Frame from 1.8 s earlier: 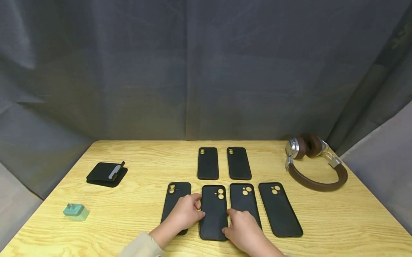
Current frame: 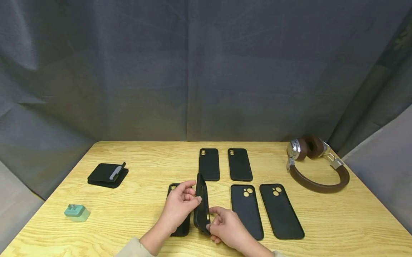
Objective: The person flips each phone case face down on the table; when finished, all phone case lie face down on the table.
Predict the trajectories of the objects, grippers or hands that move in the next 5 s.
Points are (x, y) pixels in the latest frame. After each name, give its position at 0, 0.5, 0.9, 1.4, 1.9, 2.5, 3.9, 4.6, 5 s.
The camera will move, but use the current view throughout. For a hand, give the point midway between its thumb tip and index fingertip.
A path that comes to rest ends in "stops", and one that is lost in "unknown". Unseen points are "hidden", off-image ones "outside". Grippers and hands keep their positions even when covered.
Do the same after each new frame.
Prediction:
black phone case with two camera holes: (202, 204) (200, 208) (203, 207) (204, 206) (204, 206) (205, 200) (209, 199) (210, 207) (209, 209)
left hand: (205, 188) (208, 190) (210, 191) (212, 190) (211, 191) (202, 195) (202, 196) (205, 204) (205, 208)
right hand: (212, 216) (209, 218) (209, 220) (212, 217) (209, 216) (212, 211) (226, 215) (227, 220) (225, 221)

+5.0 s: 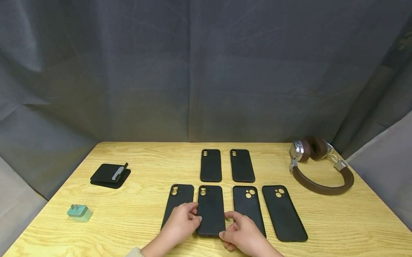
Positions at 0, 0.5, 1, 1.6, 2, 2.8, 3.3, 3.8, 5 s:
black phone case with diagonal camera holes: (248, 210) (248, 210) (248, 210) (248, 210) (248, 210) (248, 210) (249, 214) (249, 212) (240, 206)
left hand: (206, 209) (208, 210) (207, 212) (223, 212) (238, 210) (242, 201) (240, 202) (239, 197) (239, 188)
right hand: (228, 223) (227, 225) (227, 226) (241, 213) (263, 217) (266, 222) (266, 221) (266, 218) (252, 219)

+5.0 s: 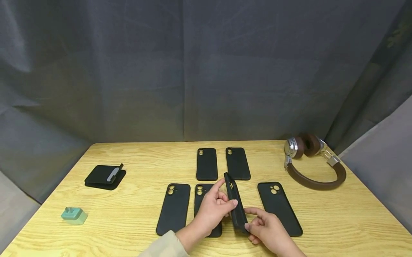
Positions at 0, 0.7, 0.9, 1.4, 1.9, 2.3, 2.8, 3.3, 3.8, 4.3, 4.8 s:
black phone case with diagonal camera holes: (236, 203) (236, 209) (237, 210) (238, 210) (238, 209) (238, 209) (240, 203) (241, 200) (243, 198) (243, 198) (246, 206)
left hand: (235, 186) (240, 188) (241, 189) (243, 190) (242, 191) (243, 191) (238, 193) (240, 197) (237, 195) (234, 195) (239, 204)
right hand: (248, 216) (245, 222) (246, 223) (250, 213) (244, 218) (243, 218) (246, 212) (248, 211) (258, 209) (262, 213) (265, 218)

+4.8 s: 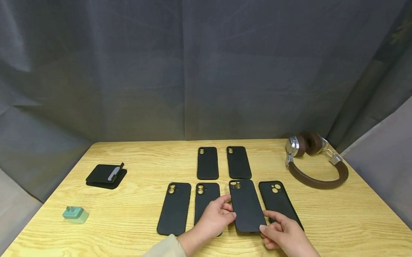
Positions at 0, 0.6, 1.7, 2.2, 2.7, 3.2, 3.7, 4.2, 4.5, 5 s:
left hand: (239, 204) (241, 205) (244, 202) (259, 197) (270, 193) (271, 194) (270, 193) (271, 187) (273, 185) (276, 185)
right hand: (266, 217) (266, 221) (272, 214) (293, 205) (298, 213) (300, 215) (299, 216) (292, 215) (288, 216) (287, 217)

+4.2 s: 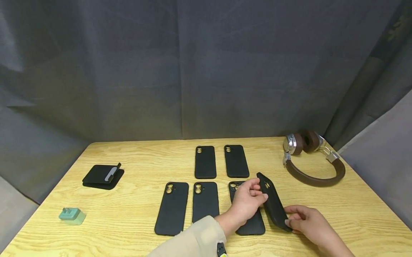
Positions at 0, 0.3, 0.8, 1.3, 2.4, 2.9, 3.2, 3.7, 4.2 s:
black phone case with diagonal camera holes: (274, 202) (272, 202) (274, 202) (275, 202) (276, 200) (281, 190) (280, 189) (283, 189) (282, 194)
left hand: (268, 186) (270, 183) (274, 184) (276, 183) (272, 183) (274, 191) (277, 192) (274, 191) (274, 194)
right hand: (289, 214) (286, 214) (285, 215) (287, 205) (286, 211) (292, 203) (294, 201) (306, 202) (305, 206)

